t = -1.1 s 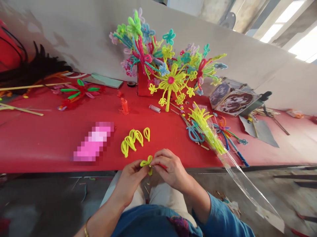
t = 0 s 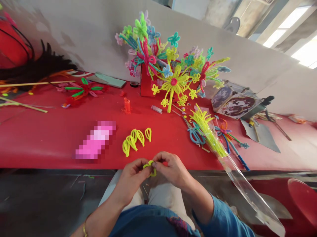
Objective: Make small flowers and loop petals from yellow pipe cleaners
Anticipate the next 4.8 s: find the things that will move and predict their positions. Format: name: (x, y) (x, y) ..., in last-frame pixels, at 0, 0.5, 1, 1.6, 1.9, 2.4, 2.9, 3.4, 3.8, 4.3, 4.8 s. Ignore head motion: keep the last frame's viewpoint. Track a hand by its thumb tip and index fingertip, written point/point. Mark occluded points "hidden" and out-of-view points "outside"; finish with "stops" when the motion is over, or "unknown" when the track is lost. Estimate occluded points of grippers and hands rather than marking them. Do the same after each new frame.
small yellow pipe cleaner flower: (151, 167) (150, 168) (153, 171) (155, 176) (159, 182) (157, 179) (155, 178) (155, 175) (155, 168) (156, 164) (155, 165)
left hand: (153, 167)/(153, 168) (153, 166)/(152, 170) (154, 171)/(153, 174) (151, 177)/(154, 178) (149, 179)/(157, 185) (147, 177)/(153, 179) (150, 182)/(154, 182) (154, 167)/(152, 174) (156, 169)/(153, 171) (155, 166)/(155, 168) (156, 166)/(156, 169)
right hand: (154, 163)/(152, 166) (156, 164)/(154, 165) (157, 164)/(154, 165) (157, 169)/(156, 174) (156, 174)/(158, 177) (160, 180)/(155, 176) (162, 176)/(161, 181) (158, 174)/(158, 174) (158, 169)/(157, 170) (157, 166)/(158, 168) (157, 162)/(157, 165)

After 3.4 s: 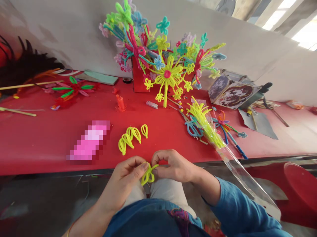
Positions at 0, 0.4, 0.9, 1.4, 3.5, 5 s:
small yellow pipe cleaner flower: (149, 172) (148, 166) (150, 162) (149, 162) (159, 129) (164, 130)
clear bag of yellow pipe cleaners: (217, 140) (217, 140) (217, 140) (217, 140) (217, 140) (226, 147)
left hand: (148, 164)/(147, 171) (151, 166)/(148, 168) (151, 163)/(150, 164) (152, 162)/(152, 165) (97, 175)/(99, 178) (132, 193)/(132, 192)
right hand: (153, 171)/(153, 171) (154, 166)/(152, 167) (153, 163)/(154, 164) (153, 158)/(153, 161) (164, 127)/(163, 127) (226, 173)/(219, 167)

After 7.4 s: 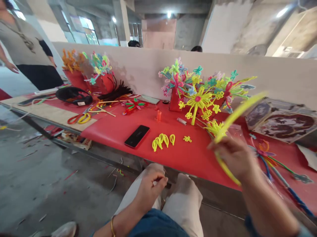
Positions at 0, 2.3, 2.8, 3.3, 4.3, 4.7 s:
single yellow pipe cleaner: (225, 126) (179, 191) (180, 185) (179, 177) (167, 193) (170, 195)
left hand: (166, 177)/(166, 186) outside/(163, 230) (177, 189)/(177, 195) (172, 179)/(175, 180) (176, 181)/(181, 181) (178, 185)/(180, 187)
right hand: (203, 153)/(200, 153) (184, 190)/(179, 192) (187, 182)/(182, 181) (185, 178)/(183, 174) (179, 177)/(179, 178) (178, 178)/(180, 179)

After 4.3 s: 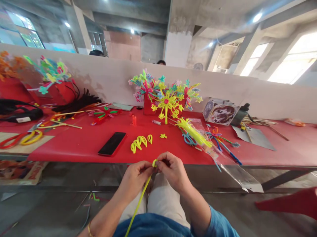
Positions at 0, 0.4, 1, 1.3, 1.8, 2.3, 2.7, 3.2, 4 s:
single yellow pipe cleaner: (148, 180) (151, 180) (147, 169) (149, 171) (146, 184) (149, 180) (151, 181) (151, 181) (160, 186)
left hand: (155, 168)/(159, 167) (156, 170)/(159, 172) (152, 163)/(153, 165) (154, 167)/(156, 166) (156, 173)/(156, 178) (148, 166)/(148, 163) (146, 168)/(149, 161) (146, 169)/(150, 162) (147, 176)/(148, 177)
right hand: (156, 162)/(157, 164) (156, 163)/(157, 164) (156, 165)/(155, 168) (156, 166)/(153, 167) (155, 168)/(153, 171) (149, 167)/(151, 170) (147, 169)/(148, 173) (148, 171)/(148, 178) (153, 174)/(153, 180)

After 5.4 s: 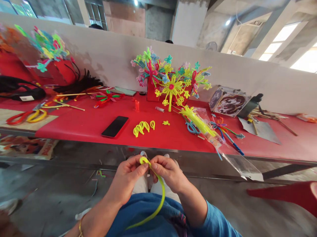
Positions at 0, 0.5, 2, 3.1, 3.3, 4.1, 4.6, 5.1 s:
single yellow pipe cleaner: (156, 173) (152, 166) (146, 164) (148, 169) (147, 163) (128, 161) (124, 158) (141, 165)
left hand: (148, 164)/(147, 169) (147, 159)/(144, 161) (152, 164)/(150, 169) (153, 170)/(154, 170) (152, 165)/(153, 164) (133, 156)/(131, 157) (126, 155)/(124, 156) (143, 164)/(142, 164)
right hand: (152, 165)/(151, 172) (153, 165)/(149, 168) (158, 161)/(152, 164) (156, 166)/(157, 169) (150, 160)/(153, 163) (163, 178)/(160, 176) unknown

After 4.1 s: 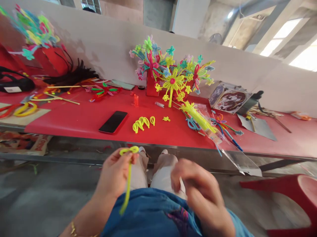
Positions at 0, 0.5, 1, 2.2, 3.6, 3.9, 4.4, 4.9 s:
single yellow pipe cleaner: (130, 158) (126, 156) (144, 162) (152, 163) (150, 164) (150, 165) (152, 162) (153, 160)
left hand: (135, 153)/(132, 154) (129, 153)/(126, 153) (147, 161)/(145, 162) (157, 165)/(157, 168) (151, 161)/(151, 163) (151, 163)/(152, 165) (153, 162)/(153, 167) (153, 160)/(153, 167)

